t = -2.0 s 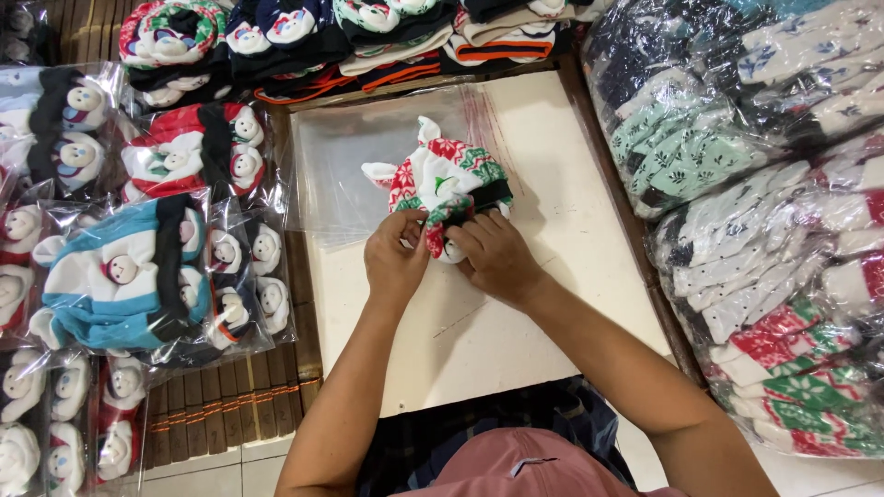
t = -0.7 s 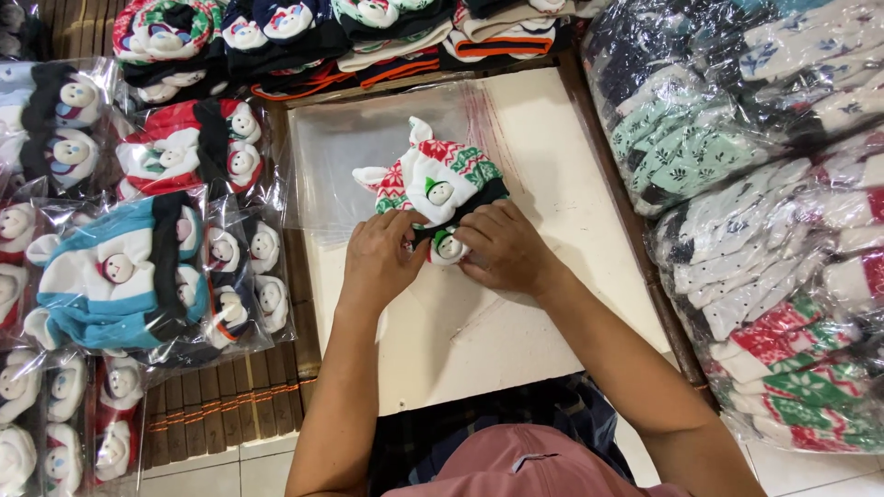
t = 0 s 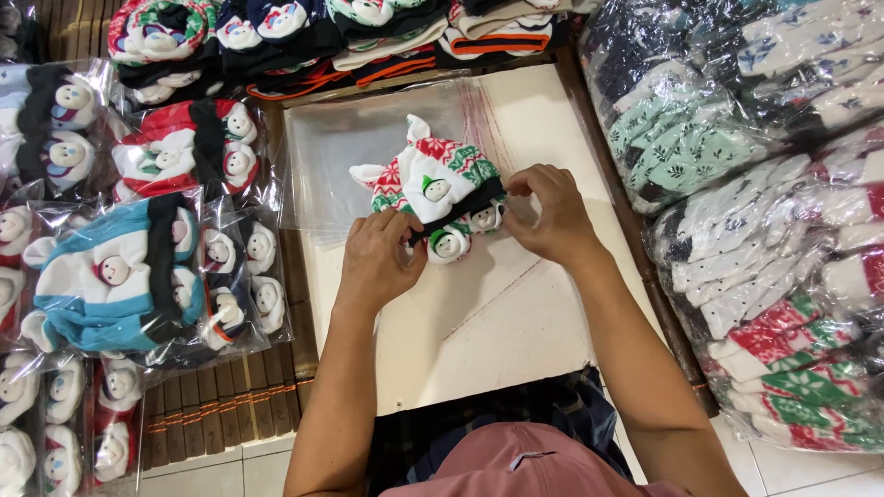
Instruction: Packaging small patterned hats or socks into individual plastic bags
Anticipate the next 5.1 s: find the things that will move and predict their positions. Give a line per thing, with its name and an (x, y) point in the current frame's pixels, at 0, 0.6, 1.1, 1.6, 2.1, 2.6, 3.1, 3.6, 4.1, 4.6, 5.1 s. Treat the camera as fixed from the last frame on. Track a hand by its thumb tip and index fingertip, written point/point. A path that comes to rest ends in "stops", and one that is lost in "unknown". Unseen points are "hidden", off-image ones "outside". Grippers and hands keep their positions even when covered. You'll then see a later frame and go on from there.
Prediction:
patterned baby bootie with snowman face: (446, 244) (450, 243) (445, 244) (445, 244) (430, 240) (428, 239) (432, 243) stops
left hand: (422, 247)/(420, 232) (442, 238)/(436, 201) (425, 246)/(445, 206) (401, 222)/(407, 211) (416, 225)/(409, 224) (420, 233)/(414, 231) (418, 235)/(410, 232) (415, 236)/(426, 202) (417, 235)/(427, 203) (419, 234)/(427, 204) (417, 234)/(417, 221)
right hand: (505, 211)/(507, 190) (506, 206)/(507, 181) (508, 194)/(510, 185) (462, 241)/(458, 219) (434, 258)/(429, 238) (441, 261)/(433, 246) (438, 256)/(430, 235) (471, 240)/(477, 213) (468, 232)/(473, 213) (455, 228)/(455, 230) (456, 231)/(459, 228)

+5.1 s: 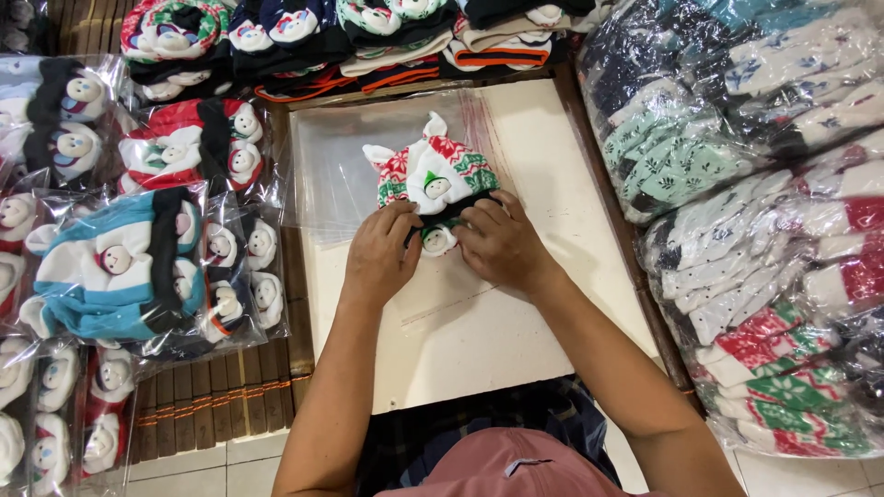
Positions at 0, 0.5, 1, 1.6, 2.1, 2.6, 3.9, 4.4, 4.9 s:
red, green and white patterned baby hat: (435, 177) (436, 176) (436, 176) (434, 174) (435, 175) (432, 171) (443, 172) (427, 179) (416, 176)
left hand: (419, 234)/(420, 221) (422, 239)/(419, 233) (424, 232)/(423, 222) (422, 234)/(426, 199) (416, 228)/(420, 192) (439, 238)/(445, 212) (427, 226)/(398, 194) (426, 233)/(374, 184) (434, 221)/(372, 173)
right hand: (457, 233)/(460, 230) (503, 199)/(497, 181) (498, 206)/(499, 184) (475, 225)/(476, 212) (482, 218)/(483, 193) (472, 225)/(463, 205) (475, 191)/(499, 175) (466, 203)/(453, 177) (435, 246)/(430, 200)

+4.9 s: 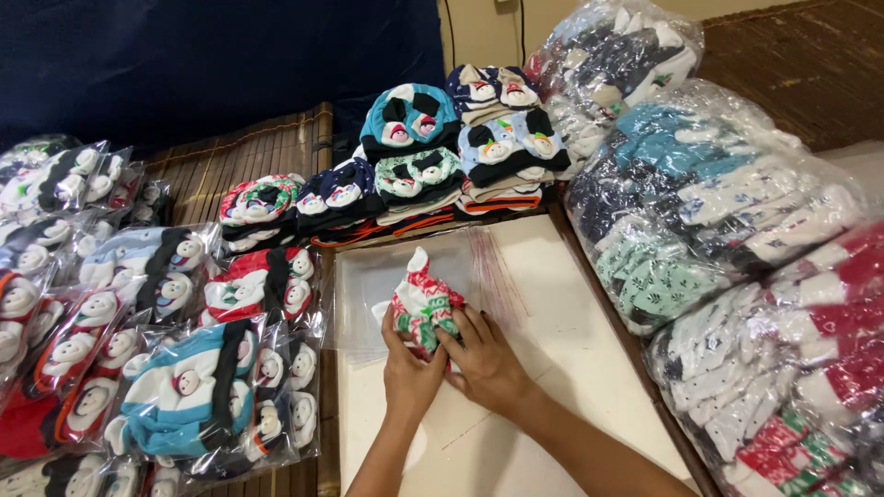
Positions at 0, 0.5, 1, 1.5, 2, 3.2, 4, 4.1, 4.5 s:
red, green and white patterned baby hat: (427, 308) (471, 277) (486, 271) (488, 267) (522, 249) (516, 444) (507, 420) (514, 412) (510, 386)
clear plastic bag: hidden hidden (417, 305) (418, 304) (422, 324) (471, 438) (491, 413) (500, 407) (493, 400)
left hand: (444, 347)/(390, 307) (475, 427)/(453, 372) (452, 381)/(477, 365) (456, 372)/(467, 356) (452, 356)/(462, 344) (440, 412)/(401, 359) (440, 409)/(443, 384) (447, 408)/(455, 387) (504, 448)/(521, 429)
right hand: (446, 371)/(440, 329) (492, 306)/(490, 293) (505, 288)/(504, 291) (508, 284)/(509, 283) (547, 271)/(542, 272) (582, 492)/(556, 455) (538, 465)/(537, 431) (541, 448)/(539, 422) (533, 444)/(537, 423)

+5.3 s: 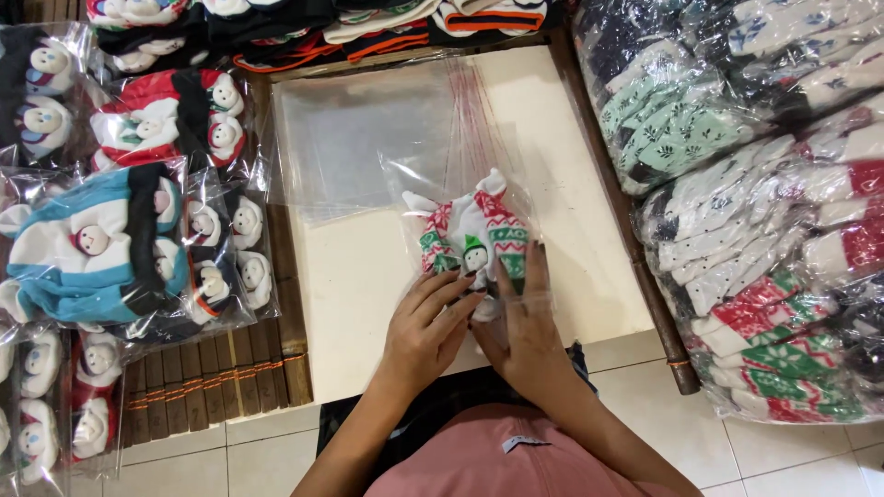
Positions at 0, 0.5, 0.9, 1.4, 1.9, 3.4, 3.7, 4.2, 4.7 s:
red, green and white patterned baby hat: (474, 240) (477, 236) (488, 233) (487, 226) (485, 223) (460, 207) (450, 207) stops
patterned baby bootie with snowman face: hidden hidden hidden hidden (469, 285) (443, 268) hidden hidden hidden
patterned baby bootie with snowman face: hidden hidden hidden hidden (519, 283) (492, 263) hidden hidden hidden
clear plastic bag: (467, 246) (466, 230) (473, 230) (477, 225) (475, 243) (465, 246) (458, 254) stops
left hand: (469, 307)/(486, 292) (477, 310)/(495, 298) (476, 308)/(494, 294) (468, 313)/(482, 296) (461, 307)/(449, 262) (418, 332)/(414, 288) (452, 216)/(435, 167) (450, 219)/(427, 175) (449, 222)/(424, 175)
right hand: (472, 318)/(491, 260) (484, 308)/(501, 250) (482, 315)/(488, 301) (465, 345)/(480, 344) (537, 295)/(555, 238) (556, 325)/(554, 253) (463, 220)/(472, 150) (451, 227)/(465, 170) (454, 224)/(468, 174)

